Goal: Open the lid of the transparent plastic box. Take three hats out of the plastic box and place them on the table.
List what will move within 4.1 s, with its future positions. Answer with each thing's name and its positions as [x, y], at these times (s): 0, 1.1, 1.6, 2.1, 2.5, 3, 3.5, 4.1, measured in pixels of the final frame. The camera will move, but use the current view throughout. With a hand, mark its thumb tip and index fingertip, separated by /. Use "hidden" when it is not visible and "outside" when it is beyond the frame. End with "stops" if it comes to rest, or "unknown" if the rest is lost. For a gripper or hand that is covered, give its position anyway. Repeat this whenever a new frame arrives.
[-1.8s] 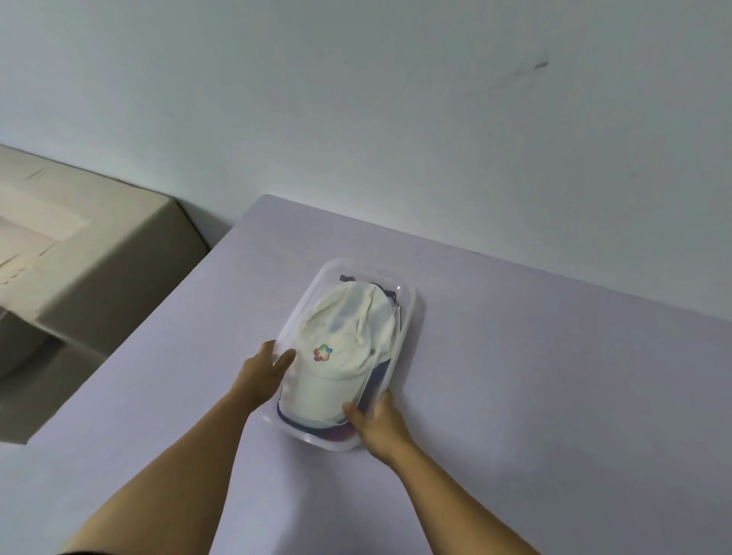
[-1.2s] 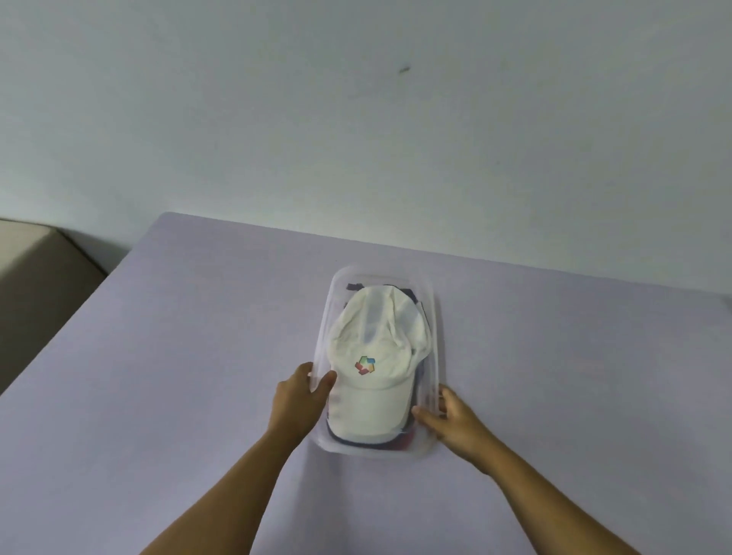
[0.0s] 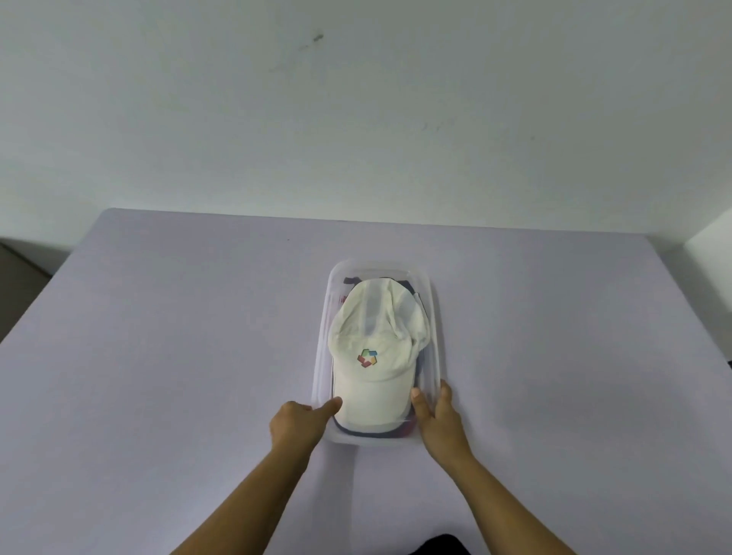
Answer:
transparent plastic lid: [377, 350] [314, 304] [262, 351] [273, 356] stops
white cap with colorful logo: [377, 352] [377, 353] [377, 353] [377, 353] [375, 349] [373, 338] [473, 270] [478, 300]
left hand: [337, 398]/[317, 424] [249, 360]/[234, 335] [204, 393]/[194, 376] [214, 405]/[209, 384] [323, 348]/[307, 327] [323, 363]/[314, 333] stops
right hand: [414, 389]/[438, 377] [423, 419]/[439, 378] [428, 423]/[440, 373] [425, 417]/[438, 360] [389, 430]/[364, 361] [391, 405]/[367, 344] [491, 338]/[495, 291] [516, 359]/[491, 312]

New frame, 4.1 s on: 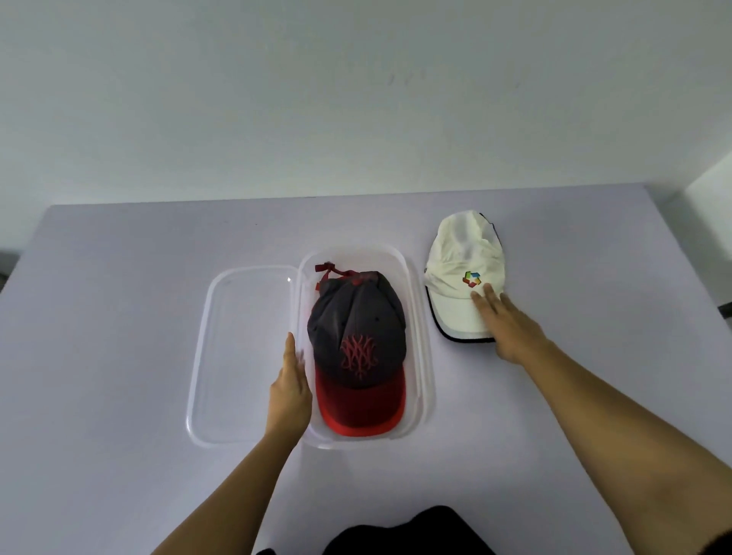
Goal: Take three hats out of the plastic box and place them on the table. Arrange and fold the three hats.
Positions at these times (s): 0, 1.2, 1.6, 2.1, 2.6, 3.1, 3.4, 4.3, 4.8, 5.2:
white cap with colorful logo: [464, 276] [467, 260] stops
dark gray cap with maroon brim: [358, 349] [370, 309] [495, 381] [479, 381] [485, 378] [485, 378] [485, 378] [485, 378] [485, 378] [491, 384]
red cap with black patch: hidden [352, 408] [352, 408] [352, 408] [343, 365] [331, 352] [343, 323] [665, 389] [617, 376] [617, 381]
left hand: [302, 363]/[288, 331] [298, 363]/[286, 332] [300, 366]/[289, 335] [301, 366]/[289, 335] [299, 366]/[287, 334] [287, 350]/[289, 336] [298, 304]/[330, 307] [609, 415]/[569, 379] [603, 430]/[573, 394] [498, 461]/[488, 413]
right hand: [505, 337]/[478, 289] [423, 378]/[393, 318] [519, 462]/[515, 409] [495, 432]/[474, 389] [394, 415]/[354, 351] [397, 383]/[369, 329] [400, 376]/[380, 324] [672, 427]/[654, 392] [633, 416]/[643, 393] [547, 475]/[540, 411]

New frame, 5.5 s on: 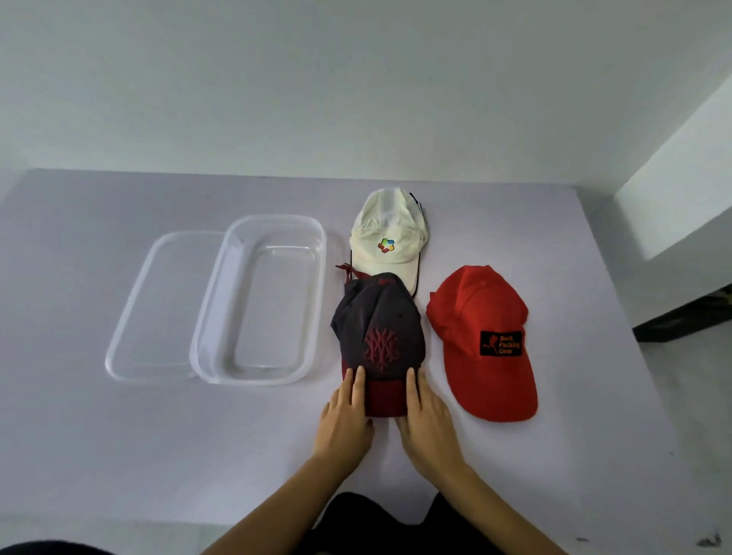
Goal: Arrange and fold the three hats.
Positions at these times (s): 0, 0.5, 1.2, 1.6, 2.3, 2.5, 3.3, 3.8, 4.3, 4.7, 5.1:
dark gray cap with maroon brim: [380, 342] [378, 338] [386, 325] [387, 319] [374, 330] [391, 325] [380, 340] [380, 340] [374, 334] [383, 344] [370, 354]
left hand: [368, 409]/[359, 358] [358, 392]/[380, 356] [349, 390]/[366, 330] [342, 366]/[371, 330] [364, 368]/[384, 326] [354, 383]/[373, 316] [345, 345]/[372, 348] [342, 349]/[365, 352] [354, 347]/[374, 354] [303, 299]/[319, 300] [347, 293]/[358, 298]
right hand: [396, 411]/[413, 369] [413, 388]/[420, 349] [423, 387]/[426, 348] [442, 372]/[433, 314] [410, 389]/[411, 322] [429, 386]/[420, 316] [396, 405]/[392, 353] [395, 388]/[420, 329] [385, 378]/[412, 324] [399, 387]/[418, 332] [421, 409]/[413, 348]

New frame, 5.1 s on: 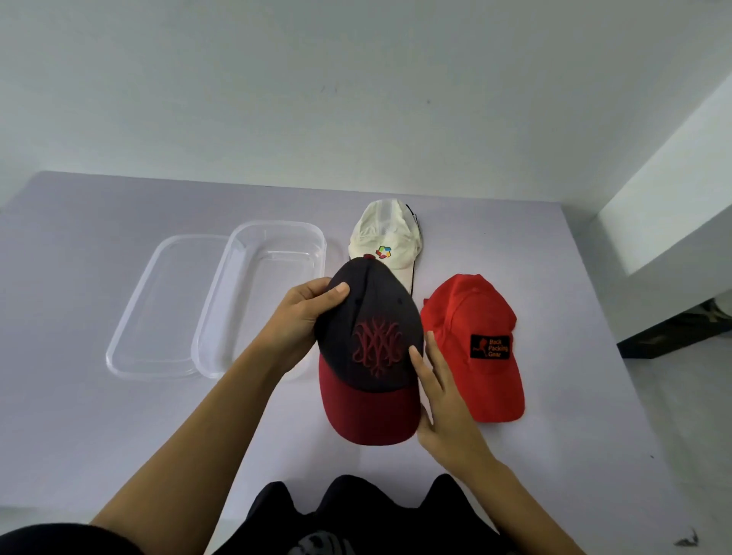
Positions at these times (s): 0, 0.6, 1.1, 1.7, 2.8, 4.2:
dark gray cap with maroon brim: [369, 349] [383, 377] [377, 374] [383, 344] [385, 364] [385, 364]
red cap with black patch: [477, 346] [477, 346] [477, 346] [477, 346] [477, 346] [490, 323]
left hand: [350, 290]/[360, 296] [371, 321]/[378, 325] [367, 338]/[363, 332] [357, 316]/[352, 331] [341, 297]/[344, 299] [452, 295]/[468, 317]
right hand: [416, 405]/[410, 343] [401, 331]/[398, 319] [392, 343]/[396, 347] [395, 326]/[413, 341] [409, 311]/[405, 307] [543, 323]/[507, 332]

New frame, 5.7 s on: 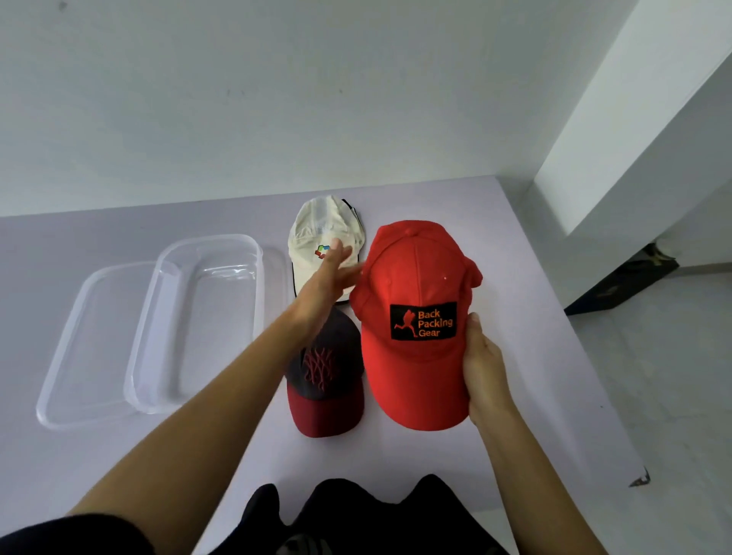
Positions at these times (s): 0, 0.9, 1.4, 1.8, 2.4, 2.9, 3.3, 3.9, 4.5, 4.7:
red cap with black patch: [416, 324] [369, 358] [374, 349] [377, 344] [400, 361] [420, 363] [434, 362] [440, 360] [435, 352] [441, 356]
left hand: [348, 246]/[370, 253] [348, 271]/[370, 261] [359, 255]/[376, 255] [369, 255]/[374, 263] [374, 269]/[389, 277] [418, 308]/[413, 309] [400, 305]/[400, 312] [406, 321]/[409, 332] [400, 306]/[407, 323] [398, 314]/[403, 317]
right hand: [470, 312]/[436, 327] [420, 324]/[409, 322] [440, 306]/[435, 329] [434, 303]/[417, 313] [456, 294]/[442, 311] [458, 322]/[451, 326] [455, 312]/[453, 321] [444, 287]/[441, 315] [447, 282]/[452, 308] [442, 286]/[443, 305]

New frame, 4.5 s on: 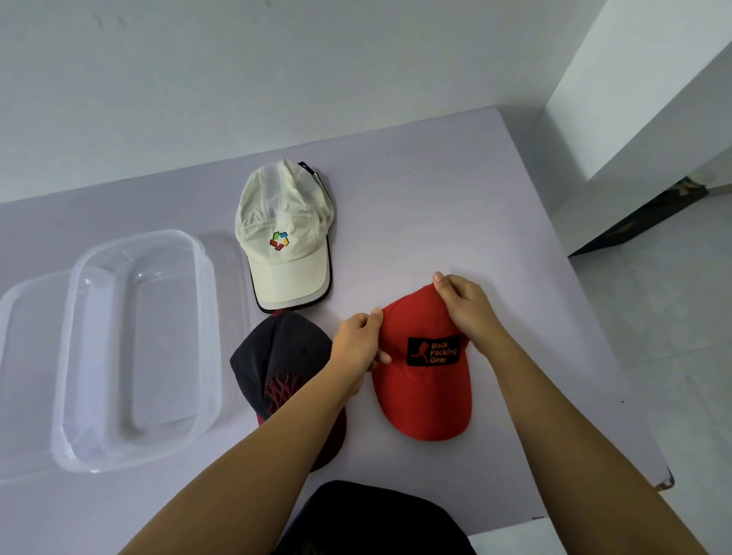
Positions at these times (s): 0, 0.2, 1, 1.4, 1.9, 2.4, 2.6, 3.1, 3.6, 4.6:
white cap with colorful logo: [285, 237] [285, 237] [285, 237] [285, 237] [285, 237] [285, 237] [285, 237] [285, 237] [285, 237] [267, 227]
red cap with black patch: [423, 360] [430, 364] [428, 371] [424, 371] [425, 364] [423, 375] [420, 377] [403, 380] [406, 365] [398, 366]
left hand: [377, 309]/[386, 330] [375, 318]/[381, 320] [396, 309]/[398, 319] [390, 304]/[387, 315] [374, 308]/[370, 334] [408, 298]/[411, 306] [426, 329]/[419, 320] [405, 332]/[405, 328] [403, 318]/[403, 314] [255, 290]/[260, 240]
right hand: [433, 273]/[441, 304] [427, 279]/[430, 302] [411, 292]/[406, 304] [409, 289]/[407, 304] [422, 277]/[420, 298] [418, 282]/[409, 307] [422, 280]/[413, 300] [456, 287]/[445, 319] [446, 305]/[449, 330] [305, 307]/[295, 229]

